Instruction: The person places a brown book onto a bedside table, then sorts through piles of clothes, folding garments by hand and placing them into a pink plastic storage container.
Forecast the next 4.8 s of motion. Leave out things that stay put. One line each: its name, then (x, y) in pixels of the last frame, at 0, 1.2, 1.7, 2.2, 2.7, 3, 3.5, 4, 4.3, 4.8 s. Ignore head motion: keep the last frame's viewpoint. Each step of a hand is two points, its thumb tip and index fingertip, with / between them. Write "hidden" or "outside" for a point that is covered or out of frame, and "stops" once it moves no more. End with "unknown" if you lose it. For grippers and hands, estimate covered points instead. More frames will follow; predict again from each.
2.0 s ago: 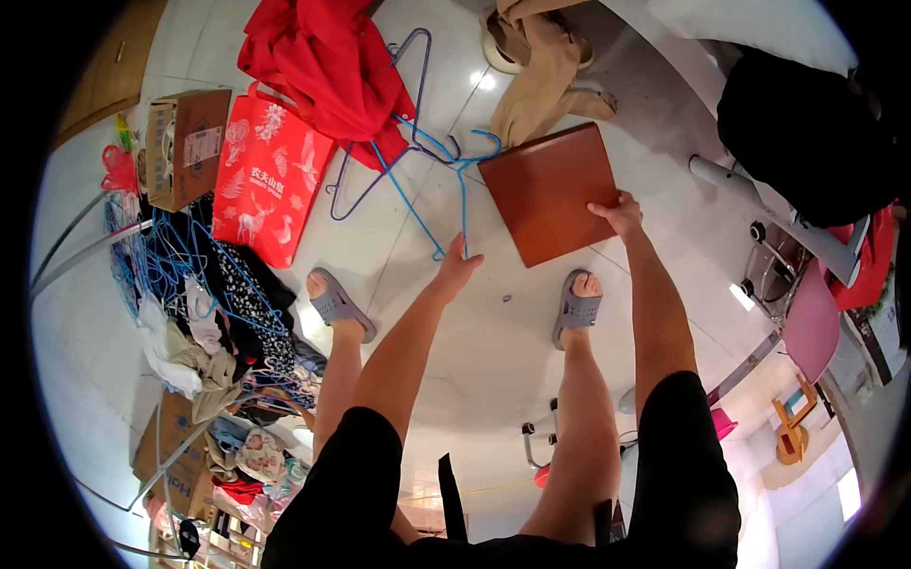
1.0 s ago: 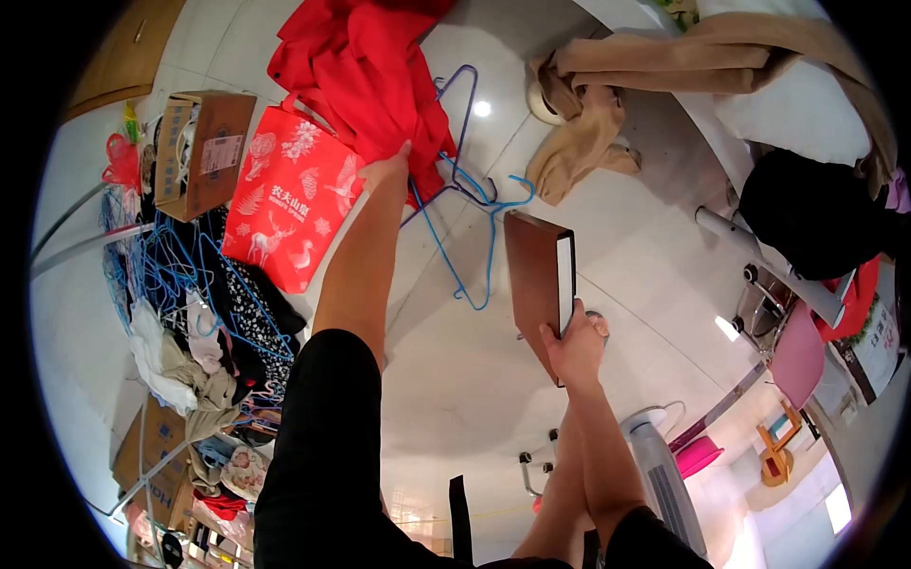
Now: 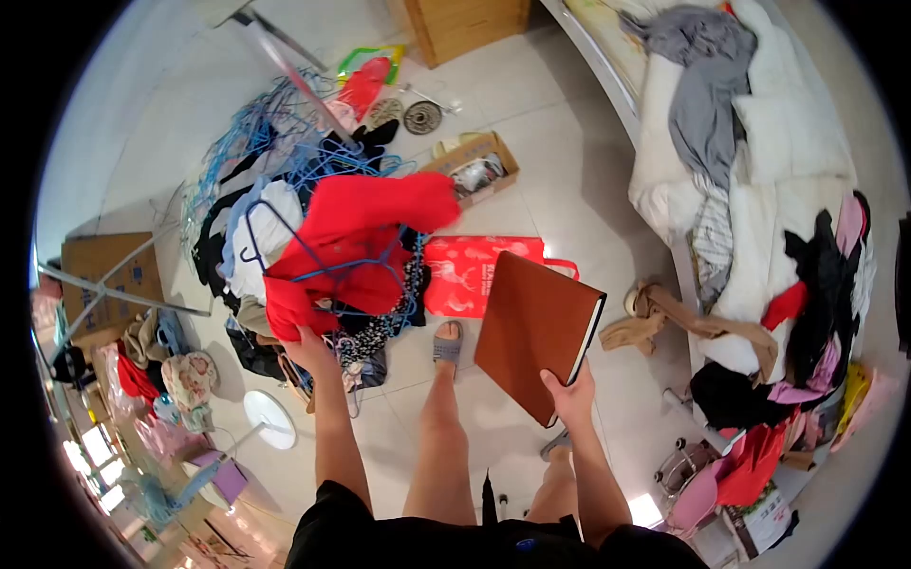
brown book: (537, 333) (551, 372) (543, 346) (652, 361) (569, 317) (382, 152) outside outside outside outside
red garment: (349, 242) (307, 232) stops
tan leggings: (676, 320) (661, 345) (559, 385) (825, 262) (835, 228) stops
left hand: (300, 316)/(284, 314) (551, 384)/(530, 367) (556, 383)/(531, 364) (660, 400)/(638, 366) (507, 470)/(460, 374) (181, 280)/(217, 212) unknown
right hand: (547, 372)/(565, 351) (651, 337)/(648, 332) (602, 418)/(606, 412) (889, 334)/(894, 331) (762, 326)/(705, 322) (738, 91)/(649, 123) unknown

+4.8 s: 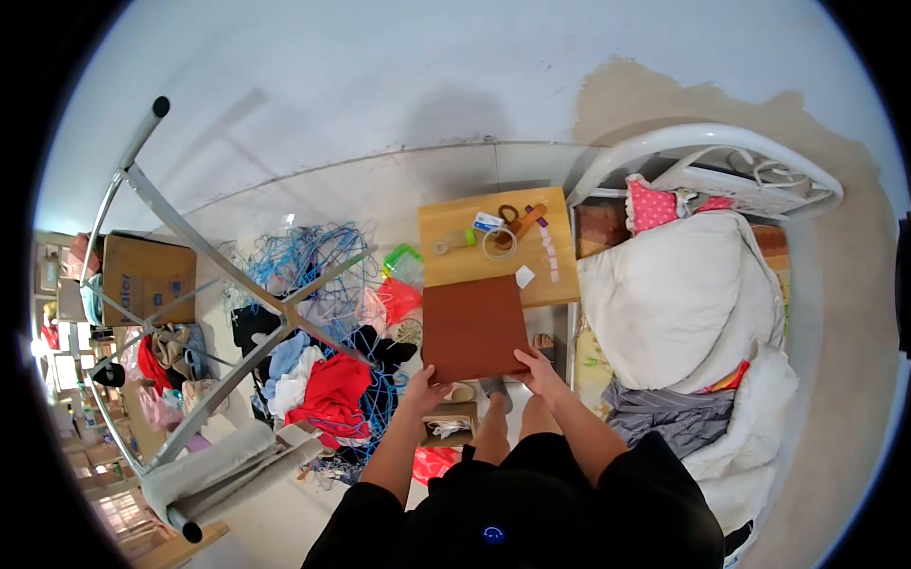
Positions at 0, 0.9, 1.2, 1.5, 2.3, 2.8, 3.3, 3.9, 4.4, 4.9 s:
brown book: (474, 327) (461, 293) stops
red printed tote bag: (436, 462) (436, 462) (436, 462) (436, 462) (436, 462) (436, 462) (436, 462) (381, 495) (393, 493) (342, 487)
small open cardboard box: (450, 424) (450, 424) (450, 424) (450, 424) (450, 424) (450, 424) (432, 450) (376, 466) stops
left hand: (430, 364)/(440, 364) (435, 338)/(432, 334) (411, 396)/(409, 387) (390, 482)/(389, 474) (355, 568)/(352, 561) (327, 559)/(328, 554) (356, 501)/(357, 497) (368, 495)/(360, 488) (359, 494)/(356, 488) (317, 490)/(311, 490)
right hand: (518, 350)/(514, 344) (497, 338)/(505, 331) (491, 394)/(492, 385) (475, 444)/(474, 435) (485, 511)/(485, 506) (395, 528)/(395, 525) (415, 482)/(419, 478) (368, 483)/(370, 483) (392, 472)/(398, 460) (326, 475)/(327, 473)

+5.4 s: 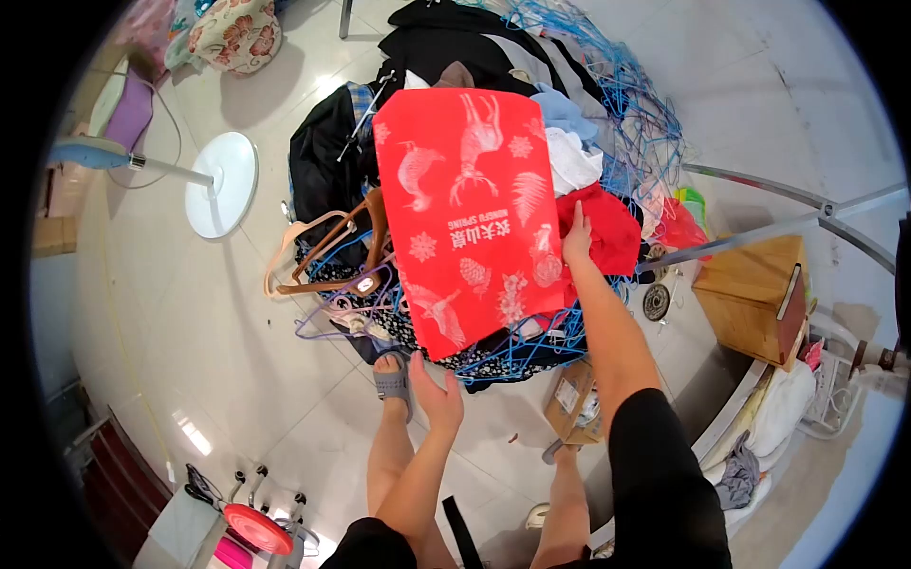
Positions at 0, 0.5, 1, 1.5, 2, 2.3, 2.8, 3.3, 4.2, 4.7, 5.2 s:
red garment: (604, 232) (645, 192) (711, 374) (591, 420) (567, 412) (597, 405) (610, 408) (631, 428) (325, 465) (512, 531) (297, 508)
red printed tote bag: (470, 216) (493, 269) (501, 366) (485, 380) (472, 417) (536, 239) (638, 187) stops
khaki garment: (442, 242) (442, 242) (442, 242) (442, 242) (442, 242) (442, 242) (511, 256) (532, 295) stops
white shirt: (572, 161) (572, 161) (572, 161) (572, 161) (572, 161) (572, 161) (550, 164) (577, 211) stops
left hand: (449, 372)/(419, 353) (486, 368)/(453, 339) (454, 332)/(406, 303) (473, 380)/(450, 343) (486, 377)/(482, 372) (472, 243)/(467, 232) (605, 265)/(607, 240) (636, 382)/(628, 332) outside outside unknown
right hand: (552, 230)/(579, 198) (704, 206)/(707, 205) (742, 461)/(750, 447) (640, 449)/(646, 436) (618, 446)/(620, 433) (649, 447)/(654, 427) (657, 453)/(663, 431) (670, 469)/(677, 448) outside outside unknown

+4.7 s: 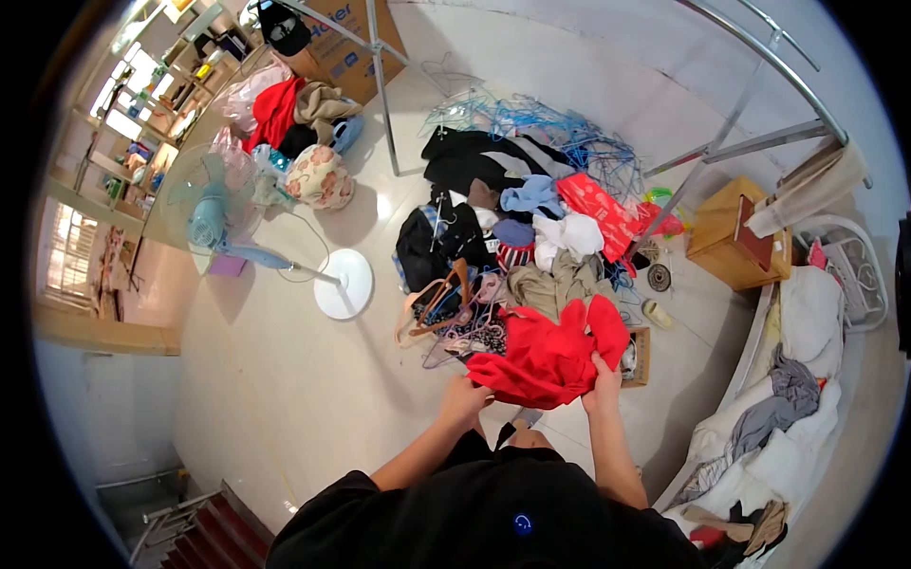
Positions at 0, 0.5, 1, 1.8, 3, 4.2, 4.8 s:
red garment: (548, 353) (433, 318) (376, 299) (370, 273) (375, 274) stops
black garment with blue plaid trim: (426, 245) (426, 245) (426, 245) (433, 249) (536, 230) stops
left hand: (497, 385)/(495, 376) (393, 308)/(422, 322) (356, 303)/(348, 294) (365, 279)/(360, 277) (373, 280)/(366, 278) stops
right hand: (594, 353)/(603, 338) (423, 333)/(412, 327) (471, 320)/(475, 321) (412, 271)/(412, 268) (444, 271)/(451, 269) (444, 239)/(445, 238) (451, 220)/(452, 213)

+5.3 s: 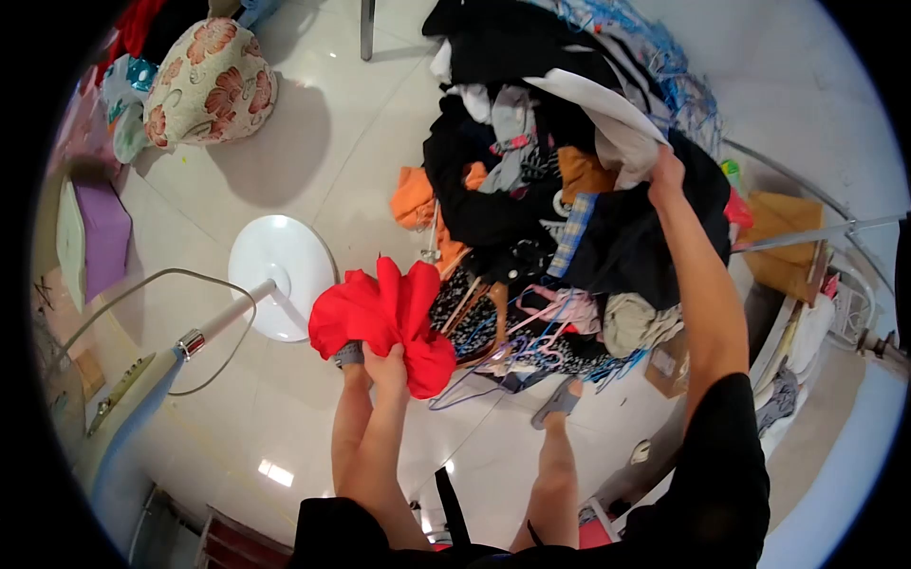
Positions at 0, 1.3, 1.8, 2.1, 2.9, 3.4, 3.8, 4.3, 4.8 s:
red garment: (382, 320) (468, 361) (380, 371) (361, 379) (385, 375) (402, 470) (420, 429) (412, 475) (406, 511)
black garment with blue plaid trim: (641, 235) (641, 235) (641, 235) (645, 220) (519, 386) (588, 442) (705, 484) (717, 538) (624, 561)
white sweatshirt: (612, 125) (750, 324) (497, 392) (481, 385) (447, 460) (560, 481) (609, 499) (551, 545) outside
left hand: (397, 345)/(372, 327) (543, 547)/(507, 499) (481, 475)/(451, 444) (468, 468)/(439, 440) (495, 480)/(481, 448) outside/(577, 547) outside outside outside
right hand: (660, 138)/(648, 142) (756, 539)/(774, 509) (603, 395)/(598, 383) (679, 277)/(674, 282) (528, 517)/(529, 502) outside unknown

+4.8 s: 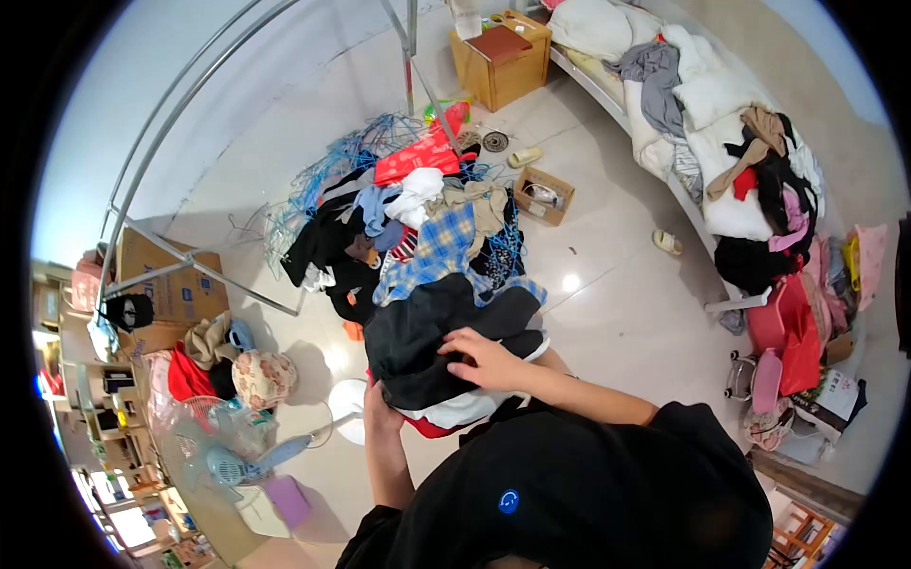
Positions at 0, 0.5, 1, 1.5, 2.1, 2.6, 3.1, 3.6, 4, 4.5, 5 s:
red garment: (424, 425) (414, 387) (553, 302) (652, 259) (678, 50) (675, 113) stops
black garment with blue plaid trim: (444, 324) (479, 328) (672, 229) (736, 215) (739, 66) (729, 98) stops
white sweatshirt: (463, 407) (476, 392) (612, 305) (689, 257) (709, 164) (713, 113) stops
plain red plastic bag: (799, 339) (799, 339) (799, 339) (799, 339) (799, 339) (799, 339) (799, 339) (799, 339) (799, 339) (800, 353) (839, 343)
left hand: (387, 374)/(385, 357) (468, 358)/(455, 335) (714, 238)/(704, 218) (782, 185)/(777, 175) (779, 52)/(773, 43) (781, 186)/(776, 182) (826, 290)/(823, 288) (820, 314)/(818, 313) (810, 326)/(807, 326) (806, 334)/(802, 334) (851, 329)/(844, 335)
right hand: (453, 368)/(442, 352) (563, 357)/(555, 335) (758, 256)/(744, 238) (802, 204)/(796, 200) (798, 77)/(802, 72) (808, 287)/(805, 285) (791, 388)/(789, 386) (809, 378)/(806, 377) (804, 355)/(804, 363) (804, 354)/(804, 356) (851, 354)/(852, 355)

